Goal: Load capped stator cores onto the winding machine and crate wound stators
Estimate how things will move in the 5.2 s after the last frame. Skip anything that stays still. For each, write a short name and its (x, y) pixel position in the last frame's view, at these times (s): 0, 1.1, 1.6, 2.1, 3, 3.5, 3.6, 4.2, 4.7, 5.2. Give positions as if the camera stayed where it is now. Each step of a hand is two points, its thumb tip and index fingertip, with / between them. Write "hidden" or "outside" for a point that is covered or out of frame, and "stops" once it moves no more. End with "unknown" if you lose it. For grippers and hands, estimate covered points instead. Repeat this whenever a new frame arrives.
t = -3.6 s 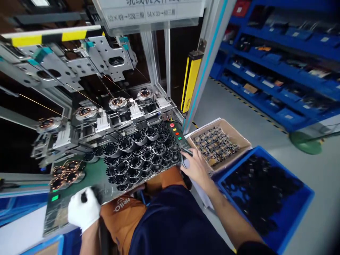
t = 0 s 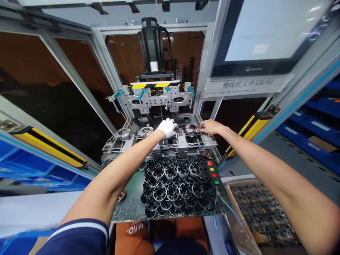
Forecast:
copper-wound stator: (174, 128) (171, 124) (99, 191) (108, 198) stops
copper-wound stator: (193, 128) (190, 129) (186, 127) (159, 156) (111, 209) stops
black-capped steel stator core: hidden hidden hidden hidden (159, 171) (126, 141) (125, 141) (118, 135) (123, 146) (104, 186)
black-capped steel stator core: hidden hidden hidden hidden (173, 171) (154, 139) (154, 138) (152, 135) (149, 139) (125, 179)
left hand: (177, 133)/(176, 127) (174, 129)/(171, 122) (103, 203)/(93, 204) (101, 218)/(99, 214) (162, 176)/(158, 163) (132, 143)/(126, 136) (132, 145)/(126, 137) (126, 141)/(118, 128) (130, 152)/(125, 141) (114, 202)/(102, 166)
right hand: (198, 133)/(200, 130) (188, 137)/(191, 135) (182, 142)/(186, 143) unknown

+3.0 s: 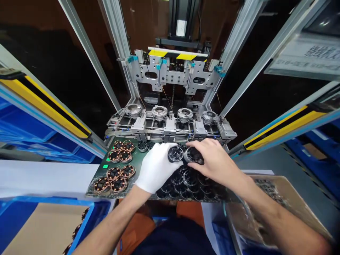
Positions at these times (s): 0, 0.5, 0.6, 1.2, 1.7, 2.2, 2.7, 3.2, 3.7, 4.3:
black-capped steel stator core: (176, 154) (137, 116) (136, 116) (131, 107) (135, 121) (133, 160) (132, 177) (137, 153) (129, 98) (132, 102)
black-capped steel stator core: (193, 155) (170, 120) (170, 119) (172, 114) (169, 117) (176, 152) (173, 165) (171, 149) (159, 102) (161, 106)
left hand: (179, 159)/(175, 145) (144, 120)/(137, 111) (144, 122)/(137, 113) (140, 115)/(131, 99) (144, 128)/(138, 116) (149, 181)/(130, 134) (140, 192)/(135, 166) (144, 165)/(136, 133) (135, 107)/(131, 94) (131, 110)/(130, 100)
right hand: (189, 161)/(187, 147) (166, 126)/(167, 116) (166, 126)/(167, 116) (168, 120)/(167, 108) (163, 127)/(166, 116) (164, 176)/(169, 136) (168, 196)/(173, 168) (163, 165)/(161, 138) (159, 108)/(155, 98) (158, 114)/(158, 104)

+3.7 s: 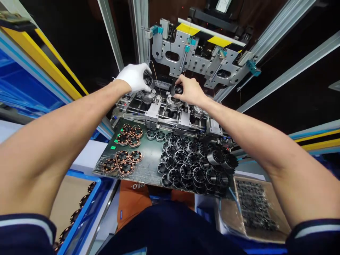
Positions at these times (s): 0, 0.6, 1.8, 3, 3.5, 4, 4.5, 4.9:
black-capped steel stator core: (148, 79) (148, 85) (149, 94) (148, 90) stops
black-capped steel stator core: (178, 90) (177, 94) (172, 101) (175, 97) stops
black-capped steel stator core: hidden hidden hidden (214, 152) (187, 105) (185, 111) (186, 99) (184, 110)
black-capped steel stator core: hidden hidden hidden (233, 160) (226, 123) (222, 122) (229, 116) (225, 124)
left hand: (152, 91)/(149, 75) (145, 94)/(146, 82) (147, 102)/(151, 83) (219, 164)/(221, 147) (198, 116)/(192, 102) (194, 120)/(189, 107) (196, 109)/(193, 94) (193, 121)/(189, 107)
right hand: (177, 97)/(175, 85) (173, 103)/(174, 92) (171, 110)/(171, 96) (226, 167)/(225, 152) (220, 126)/(224, 118) (216, 126)/(221, 119) (223, 123)/(226, 110) (218, 129)/(222, 119)

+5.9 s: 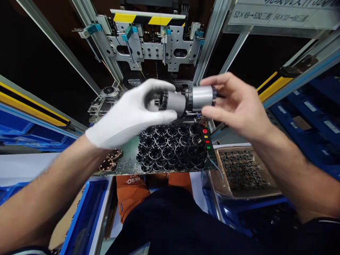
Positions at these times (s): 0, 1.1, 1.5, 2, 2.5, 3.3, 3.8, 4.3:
copper-wound stator: (90, 167) (90, 167) (90, 167) (90, 167) (90, 167) (90, 167) (94, 169) (44, 194)
black-capped steel stator core: (173, 103) (167, 86) (169, 92) stops
black-capped steel stator core: (202, 97) (195, 86) (194, 87) (192, 92) stops
left hand: (179, 117)/(175, 90) (168, 96)/(169, 84) (169, 109)/(171, 88) (120, 96)/(111, 82) (114, 109)/(110, 89) (77, 136)/(70, 122) (102, 170)/(92, 162) (46, 193)/(39, 200)
right hand: (201, 113)/(201, 86) (194, 94)/(191, 85) (194, 93)/(194, 84) (195, 108)/(191, 88) (195, 106)/(191, 88) (186, 98)/(188, 86) (214, 149)/(212, 144) (205, 155)/(209, 149)

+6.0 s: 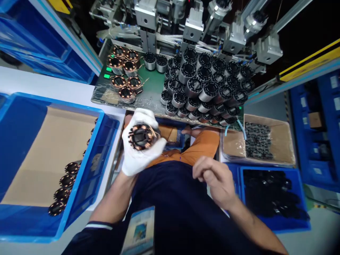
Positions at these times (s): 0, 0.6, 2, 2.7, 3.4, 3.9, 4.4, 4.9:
copper-wound stator: (141, 137) (182, 136) (178, 154) (184, 161) (192, 152) (195, 149) (188, 156) (166, 158)
left hand: (173, 139)/(158, 130) (194, 142)/(190, 135) (188, 160)/(186, 146) (184, 156)/(186, 151) (192, 177)/(181, 164) (199, 153)/(204, 156) (195, 157)/(196, 151) (173, 154)/(173, 154)
right hand: (202, 171)/(195, 177) (201, 154)/(205, 166) (195, 133)/(197, 138) (192, 153)/(181, 145) (198, 148)/(205, 160) (219, 162)/(213, 162) (216, 170)/(214, 156) (183, 146)/(180, 141)

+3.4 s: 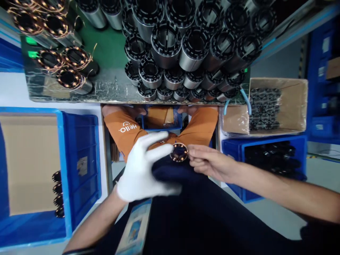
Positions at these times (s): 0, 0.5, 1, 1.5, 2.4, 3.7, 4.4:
copper-wound stator: (180, 152) (181, 148) (174, 155) (153, 158) (109, 202) (107, 60) (107, 60)
copper-wound stator: (72, 79) (72, 79) (72, 79) (72, 79) (104, 123) (148, 149) (156, 152)
left hand: (181, 185)/(169, 166) (188, 155)/(194, 159) (184, 158)/(185, 152) (155, 160)/(159, 153) (114, 118)/(92, 107) (174, 169)/(166, 138) (173, 156)/(153, 132)
right hand: (187, 147)/(199, 157) (213, 176)/(207, 165) (211, 178)/(208, 157) (167, 147)/(161, 141) (106, 225)/(115, 204) (183, 150)/(161, 149) (174, 160)/(183, 159)

